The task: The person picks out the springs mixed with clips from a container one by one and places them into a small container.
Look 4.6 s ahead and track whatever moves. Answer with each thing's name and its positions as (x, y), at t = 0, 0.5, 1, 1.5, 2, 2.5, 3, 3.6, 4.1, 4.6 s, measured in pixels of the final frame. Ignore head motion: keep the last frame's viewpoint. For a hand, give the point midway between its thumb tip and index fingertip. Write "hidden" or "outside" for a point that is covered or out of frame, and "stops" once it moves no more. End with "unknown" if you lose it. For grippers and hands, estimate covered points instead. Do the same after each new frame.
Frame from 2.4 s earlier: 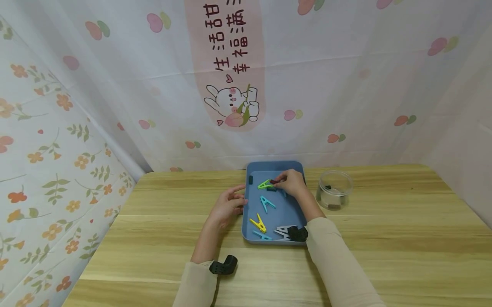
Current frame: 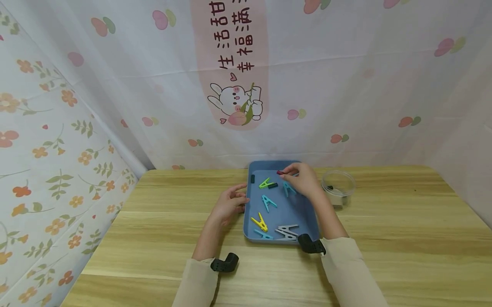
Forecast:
dark red spring: (280, 172) (281, 175) (284, 177) (287, 179) (293, 176) (299, 175) (309, 174) (323, 173) (331, 173) (338, 174)
right hand: (285, 176) (286, 179) (289, 181) (292, 182) (298, 180) (305, 179) (312, 177) (326, 175) (336, 176) (343, 177)

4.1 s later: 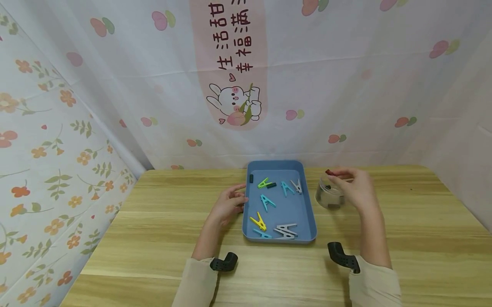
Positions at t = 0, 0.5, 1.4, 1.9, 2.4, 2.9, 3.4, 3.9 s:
dark red spring: (329, 172) (336, 173) (338, 176) (338, 177) (335, 178) (332, 179) (331, 179) hidden
right hand: (333, 175) (340, 177) (343, 179) (343, 180) (341, 181) (338, 183) (337, 182) (338, 178)

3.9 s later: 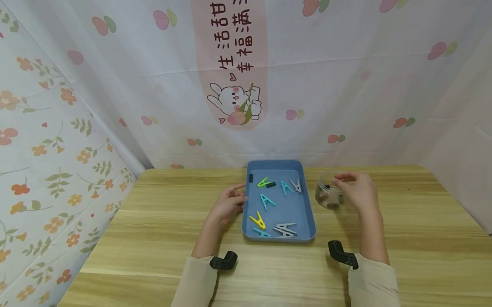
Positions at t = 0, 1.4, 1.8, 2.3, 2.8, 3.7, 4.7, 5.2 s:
right hand: (337, 178) (324, 171) (316, 171) (308, 172) (298, 175) (286, 175) (280, 177) (278, 179)

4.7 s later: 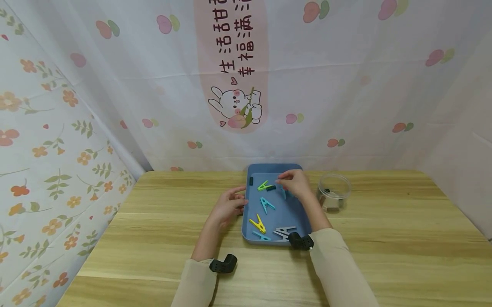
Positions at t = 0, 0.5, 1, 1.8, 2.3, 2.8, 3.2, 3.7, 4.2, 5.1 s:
dark green spring: (271, 188) (271, 188) (271, 188) (269, 187) (269, 184) (270, 180) (271, 178) (271, 175) (270, 171) (274, 171)

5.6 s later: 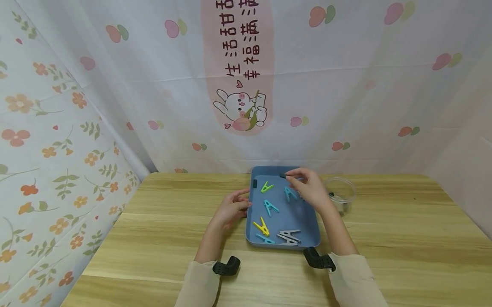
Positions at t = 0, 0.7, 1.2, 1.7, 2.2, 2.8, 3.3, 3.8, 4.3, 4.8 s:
dark green spring: (283, 176) (288, 180) (290, 182) (299, 181) (305, 181) (316, 178) (327, 177) (334, 179) (341, 182) (340, 184)
right hand: (290, 177) (295, 181) (297, 185) (306, 183) (312, 181) (323, 180) (334, 179) (342, 180) (348, 183) (348, 185)

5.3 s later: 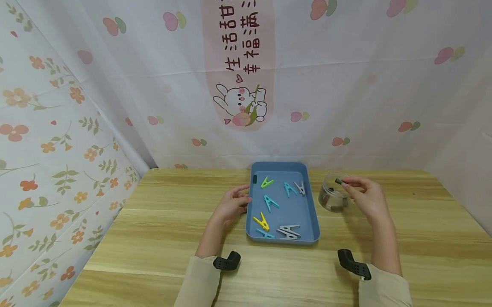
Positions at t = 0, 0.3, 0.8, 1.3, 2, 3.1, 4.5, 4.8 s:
right hand: (346, 182) (346, 183) (344, 183) (347, 181) (343, 175) (302, 170) (275, 173) (271, 173)

